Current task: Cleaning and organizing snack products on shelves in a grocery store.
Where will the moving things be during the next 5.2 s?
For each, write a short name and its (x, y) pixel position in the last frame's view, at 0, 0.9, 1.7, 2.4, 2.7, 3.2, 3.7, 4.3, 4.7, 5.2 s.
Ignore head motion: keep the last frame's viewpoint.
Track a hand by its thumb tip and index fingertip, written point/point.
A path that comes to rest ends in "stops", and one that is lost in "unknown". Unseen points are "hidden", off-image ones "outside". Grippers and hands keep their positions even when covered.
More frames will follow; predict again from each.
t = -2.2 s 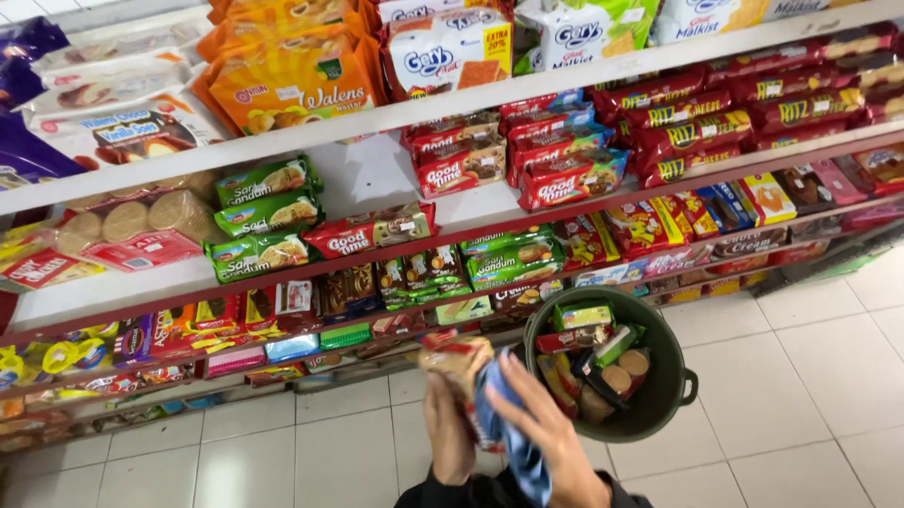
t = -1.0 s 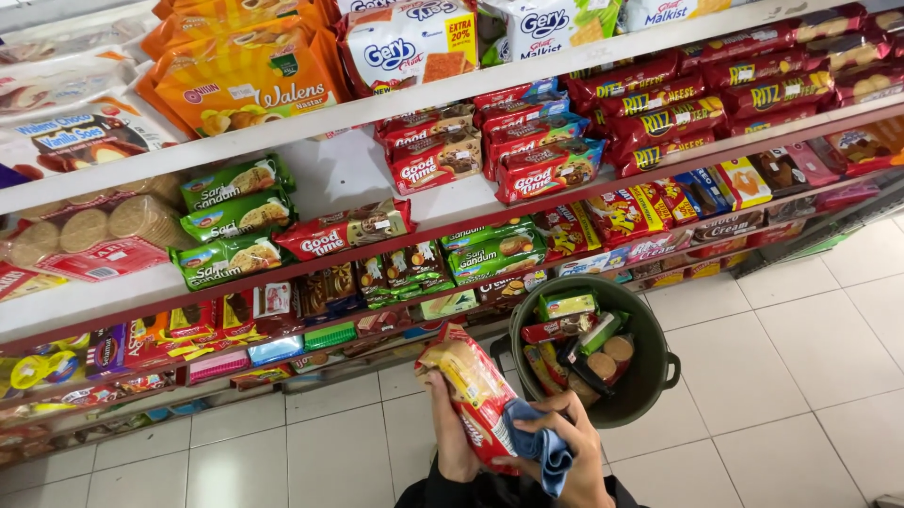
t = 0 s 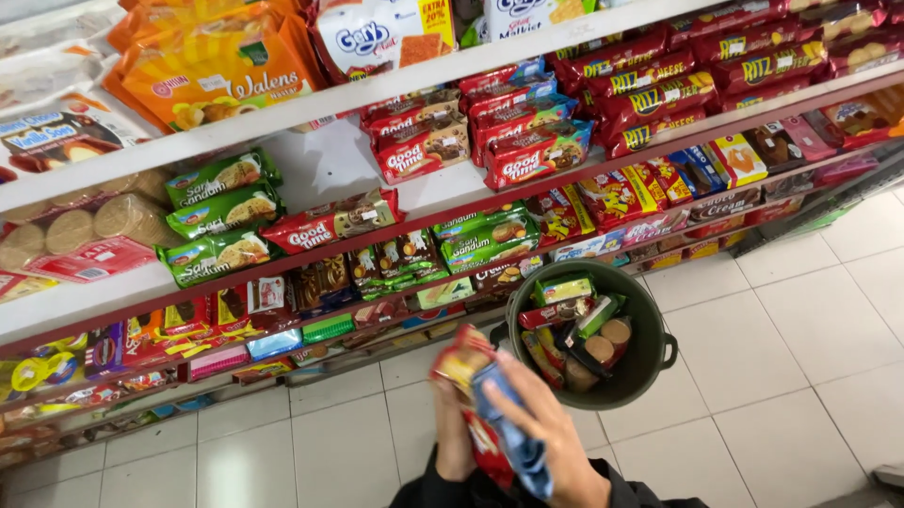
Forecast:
red and tan Good Time cookie pack: (470, 395) (469, 401) (446, 410) (486, 387) (487, 394) (446, 380) (434, 391) (450, 392) (516, 403) (556, 426)
blue cleaning cloth: (513, 428) (514, 401) (545, 458) (591, 400) (540, 398) (523, 438) (563, 423) (534, 445) (623, 390) (592, 378)
left hand: (437, 382)/(471, 349) (421, 384)/(454, 348) (384, 394)/(404, 344) (432, 368)/(458, 336) (461, 370)/(482, 340) (396, 369)/(425, 337) (358, 383)/(390, 343) (468, 406)/(435, 351) (555, 432)/(503, 375) (599, 469)/(558, 401)
right hand: (501, 430)/(489, 382) (507, 421)/(493, 374) (505, 481)/(504, 417) (550, 414)/(555, 360) (518, 406)/(519, 356) (509, 453)/(497, 406) (540, 429)/(527, 405) (516, 456)/(506, 407) (601, 381)/(592, 335) (557, 369)/(573, 389)

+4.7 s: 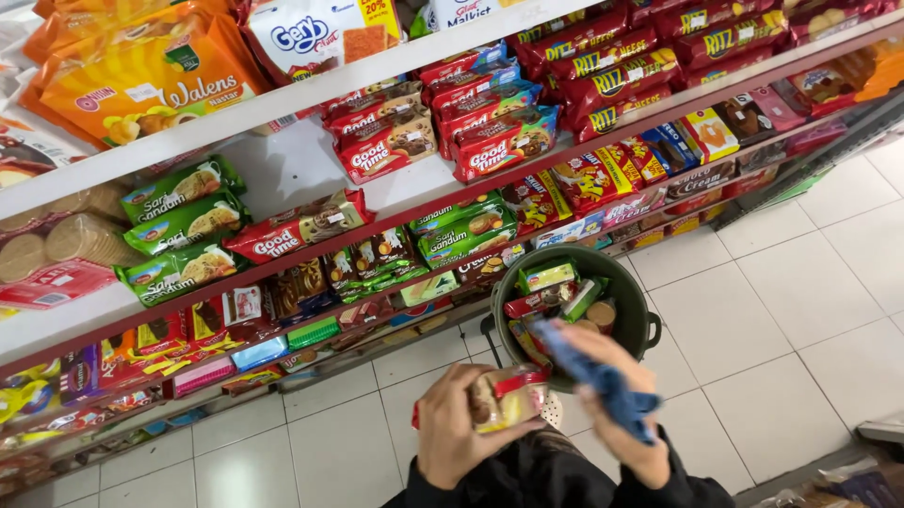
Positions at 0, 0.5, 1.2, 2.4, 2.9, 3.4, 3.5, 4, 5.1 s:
red and tan Good Time cookie pack: (497, 399) (539, 418) (529, 395) (516, 381) (515, 398) (484, 381) (475, 375) (464, 365) (535, 337)
blue cleaning cloth: (600, 381) (574, 367) (606, 346) (557, 436) (603, 349) (526, 379) (528, 391) (540, 424) (643, 372)
left hand: (539, 425)/(483, 372) (583, 459)/(541, 393) (559, 430)/(514, 363) (488, 367)/(526, 354) (471, 365)/(514, 345) (462, 349)/(482, 332) (450, 346)/(472, 328) (428, 337)/(456, 322) (504, 311)/(518, 304)
right hand: (577, 373)/(567, 327) (539, 360)/(556, 379) (609, 321)/(596, 320) (528, 442)/(550, 412) (627, 362)/(603, 318) (502, 434)/(502, 354) (508, 441)/(500, 369) (540, 460)/(512, 405) (656, 377)/(650, 381)

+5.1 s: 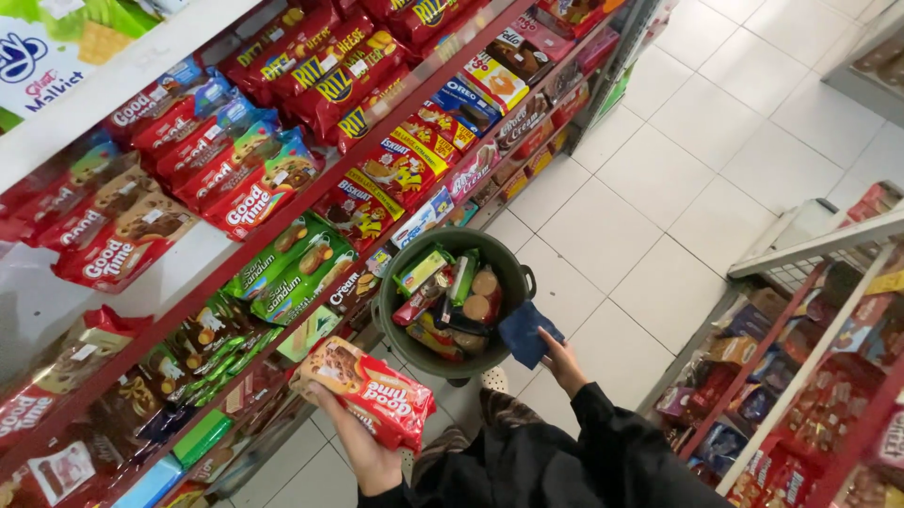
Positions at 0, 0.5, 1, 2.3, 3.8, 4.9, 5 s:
red and tan Good Time cookie pack: (367, 392) (361, 419) (384, 445) (295, 421) (329, 466) (317, 483) (311, 479)
black handheld barcode scanner: (463, 320) (463, 320) (458, 331) (497, 347) outside (455, 342) (453, 334)
left hand: (310, 393)/(343, 362) (300, 425)/(329, 391) (334, 444)/(370, 387) (249, 465)/(256, 422) (334, 441)/(308, 421) outside/(310, 485) outside/(310, 492)
right hand: (542, 330)/(542, 333) (549, 344)/(554, 342) (476, 346)/(477, 322) (530, 366)/(480, 365) outside/(407, 499) (464, 359)/(458, 326) (469, 356)/(458, 321)

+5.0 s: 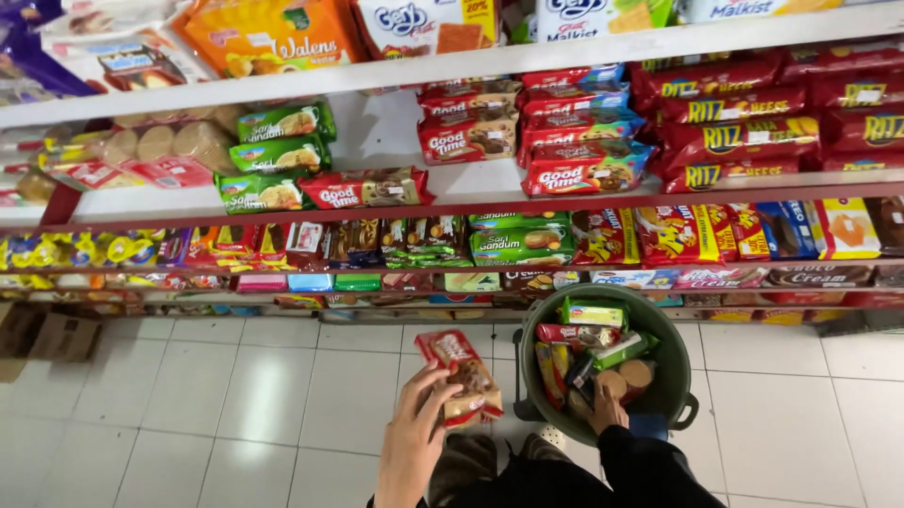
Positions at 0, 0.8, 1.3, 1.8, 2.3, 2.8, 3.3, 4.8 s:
red and tan Good Time cookie pack: (459, 377) (513, 277) (444, 155) (459, 162) (462, 171) (470, 168) (491, 170) (469, 166)
black handheld barcode scanner: (582, 377) hidden hidden hidden hidden hidden hidden (601, 402)
red and cream Good Time cookie pack: (576, 336) hidden hidden hidden hidden hidden hidden (552, 350)
left hand: (444, 426)/(456, 384) (473, 327)/(491, 306) (425, 188)/(396, 130) (429, 164)/(425, 139) (454, 179)/(419, 119) (462, 178)/(431, 123) (477, 176)/(485, 145) (549, 357)/(556, 337)
right hand: (579, 405)/(596, 371) (522, 309)/(543, 263) (499, 195)/(446, 129) (479, 171)/(459, 118) (492, 173)/(466, 127) (486, 179)/(479, 136) (496, 215)/(499, 198) (621, 456)/(637, 459)

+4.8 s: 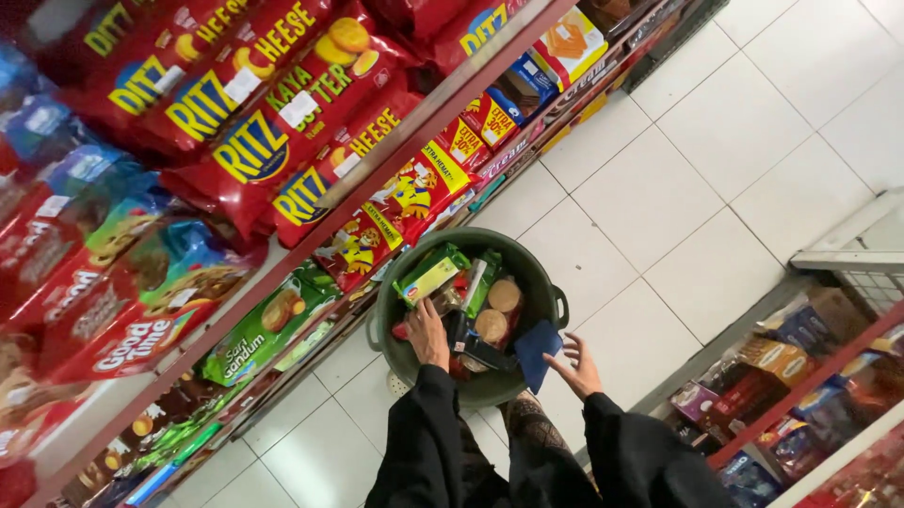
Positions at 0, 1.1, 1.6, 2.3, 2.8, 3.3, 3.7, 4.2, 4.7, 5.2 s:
blue cleaning cloth: (537, 353) (555, 379) outside outside outside outside outside outside outside outside
red and cream Good Time cookie pack: (428, 313) (376, 473) outside outside outside outside outside outside outside outside
left hand: (431, 318)/(423, 296) (349, 491)/(390, 415) outside/(325, 466) outside/(282, 484) outside/(233, 485) outside/(220, 476) outside outside/(250, 457) outside/(180, 487) outside/(262, 491)
right hand: (545, 356)/(560, 340) (583, 380)/(558, 343) outside outside outside outside outside/(430, 488) outside outside outside

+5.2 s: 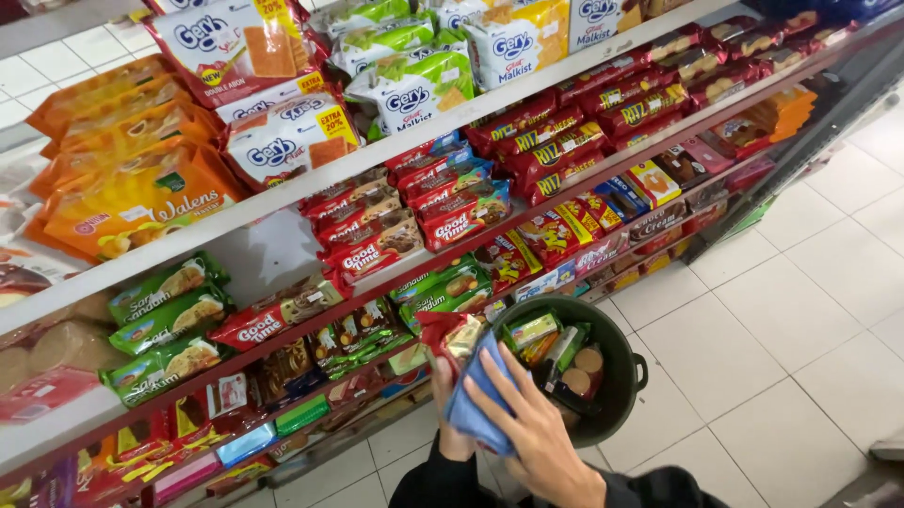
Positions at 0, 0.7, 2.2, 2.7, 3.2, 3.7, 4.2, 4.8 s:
blue cleaning cloth: (482, 395) (538, 457) (474, 391) (576, 419) (536, 465) (486, 361) (535, 444) (543, 431)
red and cream Good Time cookie pack: (455, 353) (461, 386) (440, 354) (457, 384) (477, 374) (475, 386) (422, 363) (455, 391)
left hand: (441, 364)/(470, 340) (411, 372)/(453, 331) (414, 348)/(442, 324) (406, 358)/(442, 330) (433, 351)/(484, 329) (440, 350)/(471, 326) (371, 347)/(404, 323) (441, 405)/(438, 357)
right hand: (498, 435)/(470, 381) (515, 458)/(521, 422) (484, 430)/(452, 374) (551, 419)/(553, 400) (526, 475)/(527, 438) (495, 392)/(474, 338) (543, 463)/(514, 429) (528, 423)/(529, 416)

